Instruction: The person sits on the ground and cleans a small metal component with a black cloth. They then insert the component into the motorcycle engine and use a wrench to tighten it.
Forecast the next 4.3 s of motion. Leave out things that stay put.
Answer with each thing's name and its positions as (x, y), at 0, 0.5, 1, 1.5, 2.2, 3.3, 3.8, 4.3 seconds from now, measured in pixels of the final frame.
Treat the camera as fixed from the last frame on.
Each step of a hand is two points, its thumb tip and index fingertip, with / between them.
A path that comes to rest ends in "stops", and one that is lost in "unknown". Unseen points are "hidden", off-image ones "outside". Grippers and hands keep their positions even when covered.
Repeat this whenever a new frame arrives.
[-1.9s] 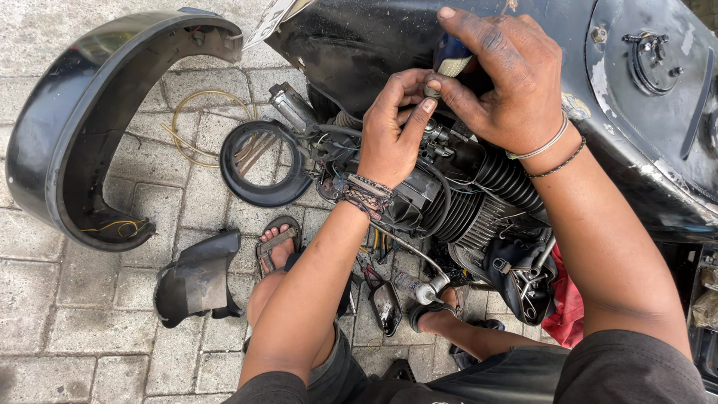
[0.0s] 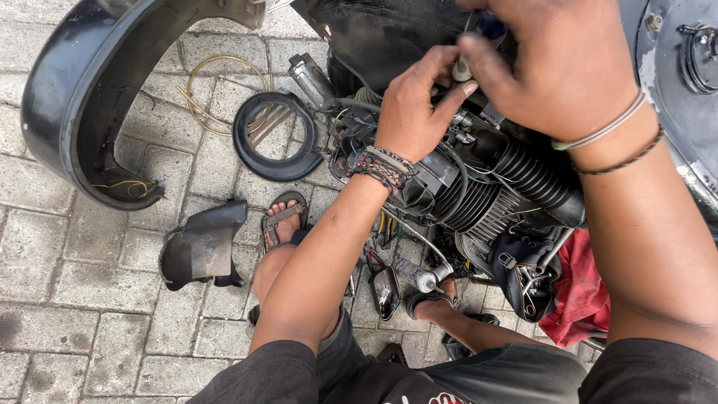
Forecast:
small blue tube with pale tip: hidden (494, 28) (513, 27) (516, 44) (517, 251) (365, 264) (388, 277) (432, 302)
small round metal component: (461, 74) (466, 69) (475, 71) (476, 77) (422, 115) hidden hidden hidden
left hand: (471, 84)/(463, 59) (473, 79)/(473, 50) (480, 83)/(477, 55) (485, 89)/(480, 62) (425, 113)/(427, 110) (417, 99)/(423, 95) unknown

